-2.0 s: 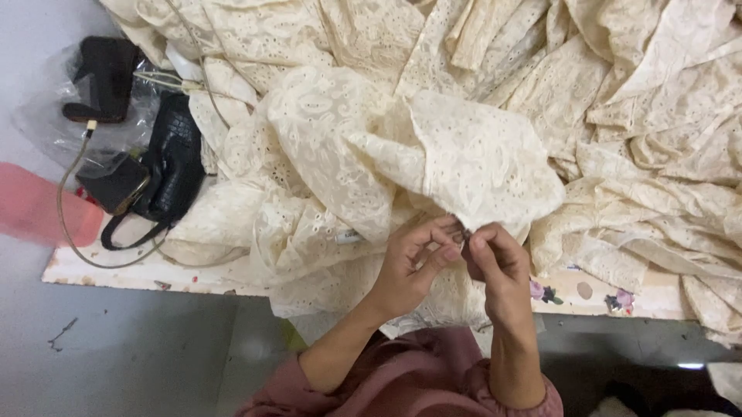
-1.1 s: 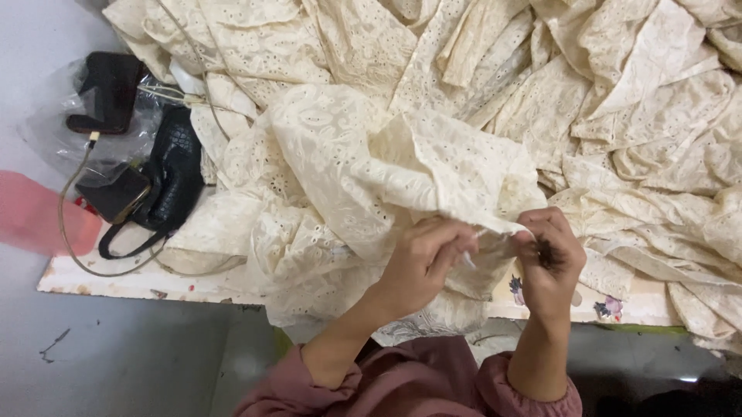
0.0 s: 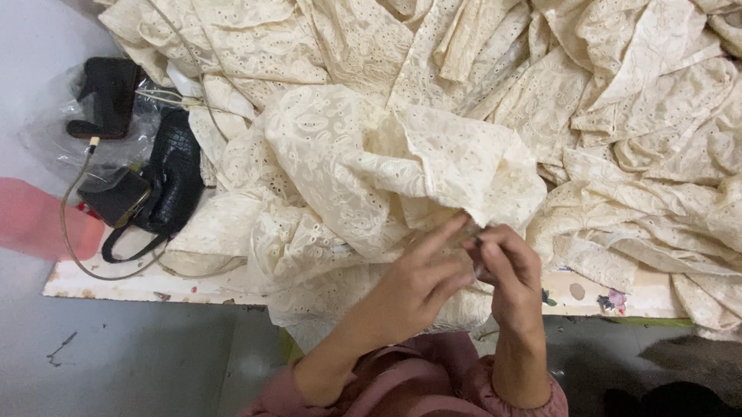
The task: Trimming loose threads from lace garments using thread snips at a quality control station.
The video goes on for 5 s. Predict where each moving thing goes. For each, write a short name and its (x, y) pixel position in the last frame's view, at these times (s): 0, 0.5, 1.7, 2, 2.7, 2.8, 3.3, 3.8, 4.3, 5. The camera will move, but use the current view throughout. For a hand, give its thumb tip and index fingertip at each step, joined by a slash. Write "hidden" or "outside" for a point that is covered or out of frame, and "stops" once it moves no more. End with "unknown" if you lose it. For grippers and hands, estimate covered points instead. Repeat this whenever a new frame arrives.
cream lace garment: (388, 203) (416, 207) (400, 218) (397, 215) stops
black thread snips: (478, 241) (555, 220) (625, 226) (576, 291) (647, 356) (613, 346) (528, 322) (501, 292) (563, 285) (484, 305)
left hand: (474, 275)/(467, 283) (419, 204)/(419, 189) (377, 230)/(377, 235) (391, 243)/(391, 243) (368, 257)/(379, 276) (363, 256)/(378, 279) (382, 313)/(389, 287) (412, 237)/(405, 257) (414, 243)/(419, 263) (437, 251)/(439, 253)
right hand: (486, 242)/(471, 243) (518, 206)/(526, 186) (606, 198)/(590, 209) (543, 264)/(538, 252) (605, 289)/(590, 320) (592, 308)/(563, 293) (503, 288)/(495, 291) (461, 265)/(467, 245) (509, 277)/(510, 284) (502, 315)/(470, 294)

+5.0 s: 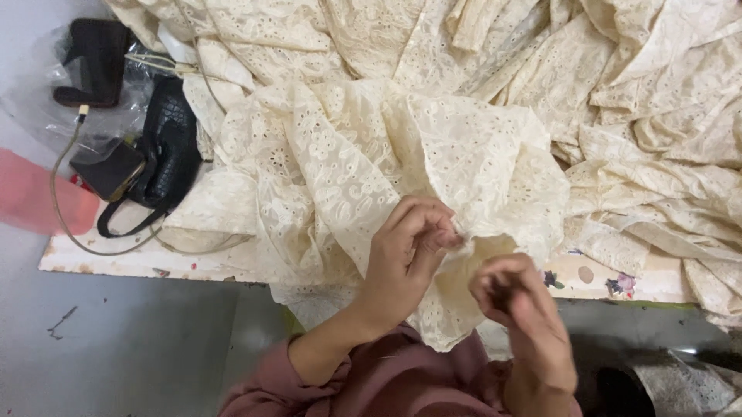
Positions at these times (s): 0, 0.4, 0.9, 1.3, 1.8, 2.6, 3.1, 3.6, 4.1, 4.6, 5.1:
cream lace garment: (406, 191) (411, 192) (409, 199) (398, 194) (450, 203) (478, 168) (460, 197) (435, 202) (461, 197) (461, 199) (470, 200)
black thread snips: (499, 290) (477, 254) (501, 281) (461, 236) (672, 174) outside (598, 238) (569, 228) (567, 274) (562, 264) (506, 306)
left hand: (451, 233)/(452, 234) (460, 248)/(468, 254) (385, 242)/(390, 251) (374, 217)/(367, 184) (350, 167)/(332, 190) (366, 102)/(363, 98) (466, 217)/(429, 137) (404, 279)/(401, 272) (459, 191)/(463, 193) (480, 231)/(463, 239) (469, 255)/(470, 262)
right hand: (518, 300)/(483, 277) (488, 255)/(464, 250) (455, 273)/(487, 237) (435, 232)/(462, 173) (657, 178)/(651, 131) outside (580, 221)/(567, 223) (553, 215)/(539, 235) (557, 259)/(531, 265) (548, 244)/(534, 262) (527, 320)/(496, 307)

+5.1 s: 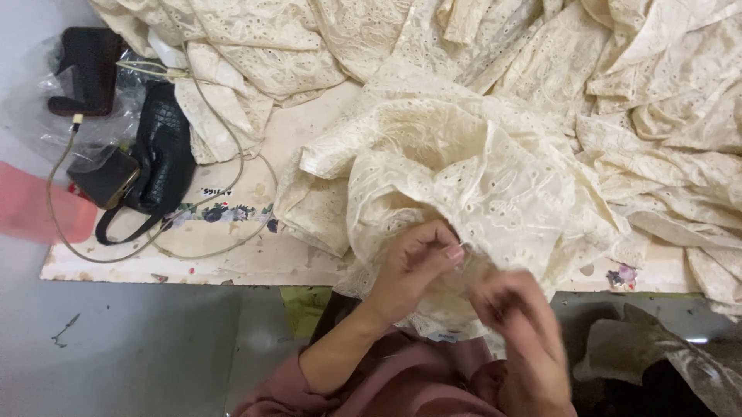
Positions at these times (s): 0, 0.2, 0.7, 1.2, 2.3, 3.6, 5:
cream lace garment: (458, 197) (456, 197) (455, 194) (458, 189) (456, 198) (427, 213) (435, 187)
black thread snips: (496, 303) (478, 261) (484, 258) (509, 304) (502, 285) (515, 256) (598, 264)
left hand: (458, 252)/(459, 260) (455, 259)/(452, 275) (467, 294)/(463, 294) (449, 195)/(445, 208) (458, 254)/(437, 248) (420, 276)/(373, 209) (439, 247)/(436, 233)
right hand: (516, 317)/(487, 304) (488, 266)/(469, 259) (509, 283)/(481, 269) (481, 274)/(491, 245) (478, 250)/(498, 235) (474, 236)/(498, 214) (564, 234)/(566, 220)

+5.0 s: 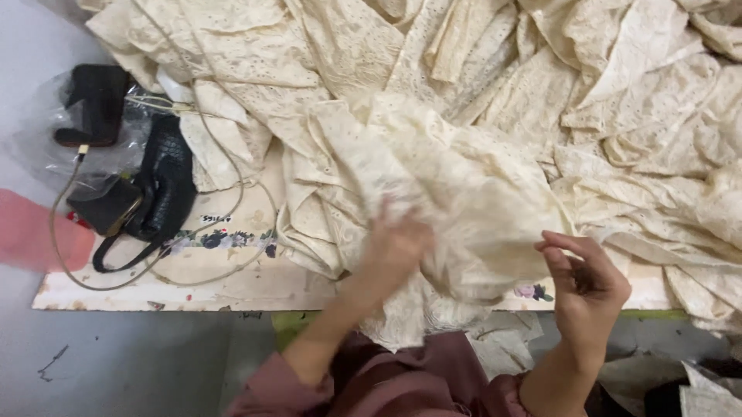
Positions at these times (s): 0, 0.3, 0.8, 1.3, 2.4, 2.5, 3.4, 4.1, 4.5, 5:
cream lace garment: (429, 208) (436, 214) (405, 211) (414, 198) (386, 206) (384, 207) (376, 212) stops
black thread snips: (580, 276) (501, 271) (545, 217) (572, 186) (475, 285) (469, 289) (491, 273) (448, 266) (447, 264) (495, 286)
left hand: (434, 266)/(430, 253) (341, 161)/(346, 189) (345, 281)/(361, 282) (394, 255)/(403, 231) (406, 278)/(409, 278) (404, 281)/(409, 287) (394, 272)/(400, 301) (396, 276)/(402, 303) (398, 276)/(407, 300) (421, 295)/(423, 276)
right hand: (548, 249)/(549, 237) (466, 262)/(496, 218) (510, 196)/(505, 188) (536, 155)/(544, 167) (424, 283)/(433, 253) (412, 295)/(435, 231) (479, 286)/(505, 252) (441, 274)/(459, 256) (439, 270)/(459, 260) (449, 286)/(452, 282)

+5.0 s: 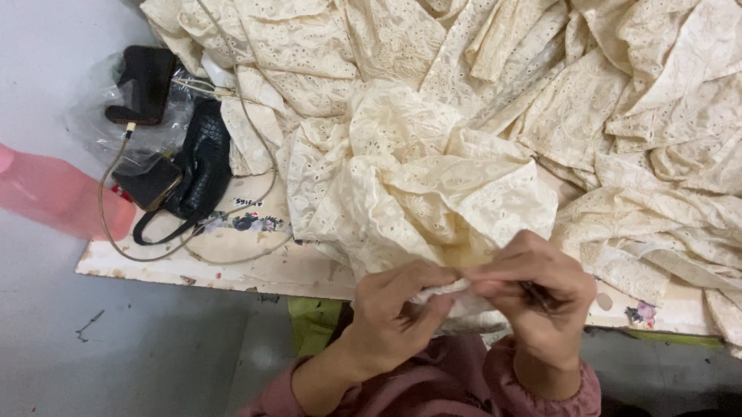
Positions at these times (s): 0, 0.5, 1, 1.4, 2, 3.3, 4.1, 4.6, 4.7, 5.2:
cream lace garment: (420, 208) (421, 208) (423, 210) (416, 210) (389, 205) (379, 237) (387, 223) (384, 226) (366, 227) (382, 226)
black thread snips: (536, 294) (510, 306) (485, 305) (513, 296) (609, 247) (569, 229) (664, 209) (650, 255) (586, 259) (563, 267)
left hand: (457, 296)/(459, 277) (435, 285)/(442, 294) (426, 290)/(441, 296) (443, 248)/(426, 241) outside (506, 238)/(503, 199) (212, 171)/(187, 166) (218, 157)/(197, 99) (437, 214)/(448, 198) (379, 225)/(383, 206)
right hand: (485, 290)/(489, 286) (502, 321)/(513, 292) (486, 323)/(490, 295) (471, 302)/(493, 263) (577, 238)/(587, 227) (510, 237)/(528, 226) (631, 192)/(638, 179) (590, 250)/(602, 238) (525, 252)/(541, 240) (525, 246)/(530, 242)

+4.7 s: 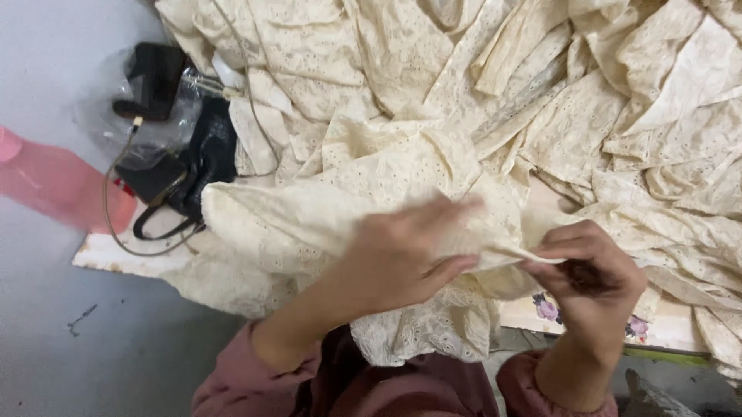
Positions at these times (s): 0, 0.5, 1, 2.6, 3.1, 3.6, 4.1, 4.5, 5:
cream lace garment: (371, 237) (387, 237) (381, 234) (393, 235) stops
black thread snips: (583, 275) (561, 281) (564, 302) (576, 304) (516, 297) (539, 298) (521, 300) (508, 314) (537, 339)
left hand: (442, 227)/(452, 211) (384, 236)/(388, 218) (461, 284)/(455, 287) (471, 313)/(445, 328) (479, 326)/(472, 329) (476, 312)/(467, 316) (472, 315)/(460, 320) (474, 319)/(461, 321) (466, 329)/(457, 329)
right hand: (524, 266)/(540, 254) (524, 260)/(529, 257) (564, 327)/(534, 285) (549, 311)/(538, 288) (509, 305)/(500, 282) (525, 317)/(529, 291) (509, 311)/(532, 293) (498, 327)/(508, 301) (519, 346)/(533, 320)

